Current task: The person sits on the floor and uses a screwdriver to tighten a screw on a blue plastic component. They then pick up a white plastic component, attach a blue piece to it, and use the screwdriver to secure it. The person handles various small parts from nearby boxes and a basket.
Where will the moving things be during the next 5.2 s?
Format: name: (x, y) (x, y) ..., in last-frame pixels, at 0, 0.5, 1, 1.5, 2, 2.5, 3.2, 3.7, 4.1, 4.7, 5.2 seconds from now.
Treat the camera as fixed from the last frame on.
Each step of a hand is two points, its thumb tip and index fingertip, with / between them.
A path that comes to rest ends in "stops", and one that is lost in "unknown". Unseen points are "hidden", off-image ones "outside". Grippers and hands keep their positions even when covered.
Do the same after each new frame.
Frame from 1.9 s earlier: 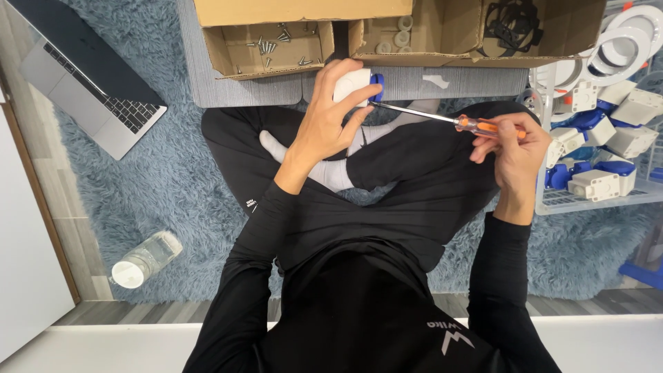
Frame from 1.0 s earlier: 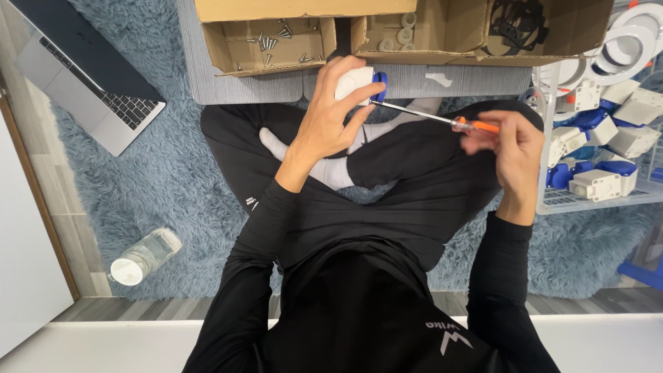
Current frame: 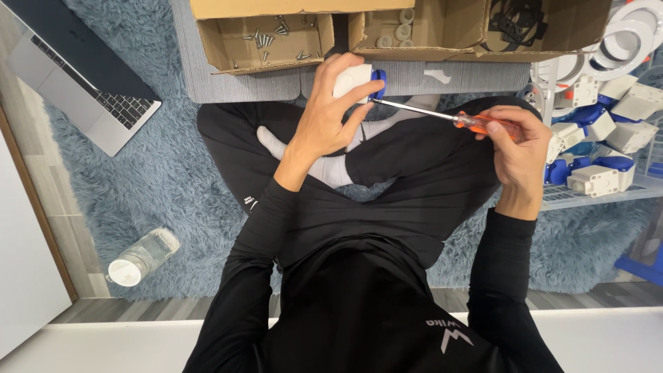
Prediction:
orange-handled screwdriver: (454, 118) (453, 122) (453, 120) (454, 120) (453, 119) (452, 121) (453, 120) (453, 121) (454, 118) (465, 119) (468, 125)
left hand: (370, 100)/(380, 86) (371, 100)/(381, 85) (370, 100)/(381, 87) (369, 100)/(380, 86) (369, 100)/(380, 87) (368, 100)/(380, 86) (369, 100)/(380, 85) (368, 99)/(380, 85) (366, 98)/(378, 83) (375, 94)/(379, 81) (375, 108)/(377, 105)
right hand: (489, 123)/(491, 116) (489, 116)/(483, 118) (491, 126)/(482, 111) (485, 132)/(494, 122) (488, 122)/(488, 118) (487, 116)/(480, 120) (488, 121)/(484, 116) (494, 115)/(479, 118) (485, 128)/(489, 122) (490, 135)/(499, 131) (494, 140)/(507, 136)

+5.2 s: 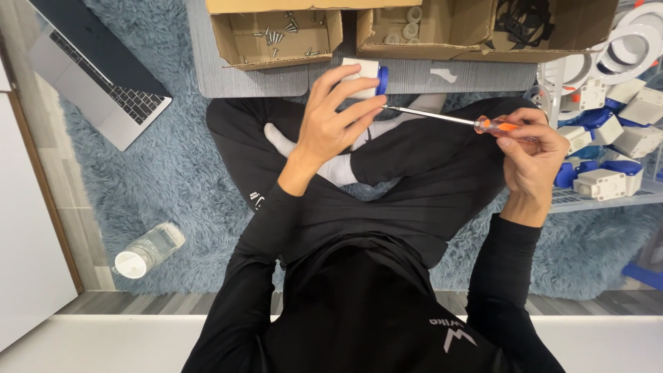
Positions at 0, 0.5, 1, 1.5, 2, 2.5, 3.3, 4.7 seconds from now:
orange-handled screwdriver: (472, 123) (480, 118) (480, 111) (476, 118) (472, 120) (463, 118) (458, 117) (458, 119)
left hand: (381, 103)/(382, 100) (275, 29)/(269, 37) (382, 101)/(349, 62) (376, 102)/(355, 70) (368, 97)/(352, 88) (371, 99)/(376, 88) (372, 96)/(382, 88) (373, 96)/(385, 88)
right hand: (499, 138)/(512, 134) (508, 140)/(516, 132) (530, 126)/(530, 119) (531, 128)/(528, 123) (527, 128)/(526, 124) (515, 125)/(514, 119) (495, 123)/(497, 118) (492, 118)/(492, 117)

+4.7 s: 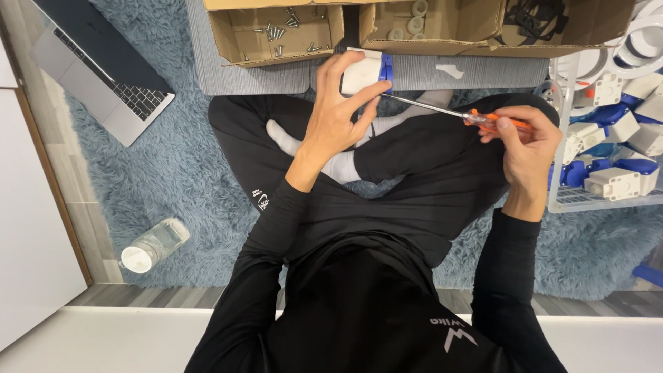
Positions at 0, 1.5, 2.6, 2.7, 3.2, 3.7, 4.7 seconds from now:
orange-handled screwdriver: (463, 116) (464, 114) (462, 118) (464, 118) (467, 118) (477, 122) (434, 137)
left hand: (375, 93)/(388, 85) (372, 93)/(386, 84) (372, 93)/(385, 85) (373, 93)/(386, 85) (376, 93)/(386, 85) (383, 94)/(387, 81) (307, 55)/(297, 53)
right hand: (499, 116)/(499, 114) (491, 127)/(504, 117) (497, 118)/(493, 116) (494, 125)/(497, 120) (503, 124)/(498, 117) (507, 131)/(514, 126) (458, 144)/(461, 137)

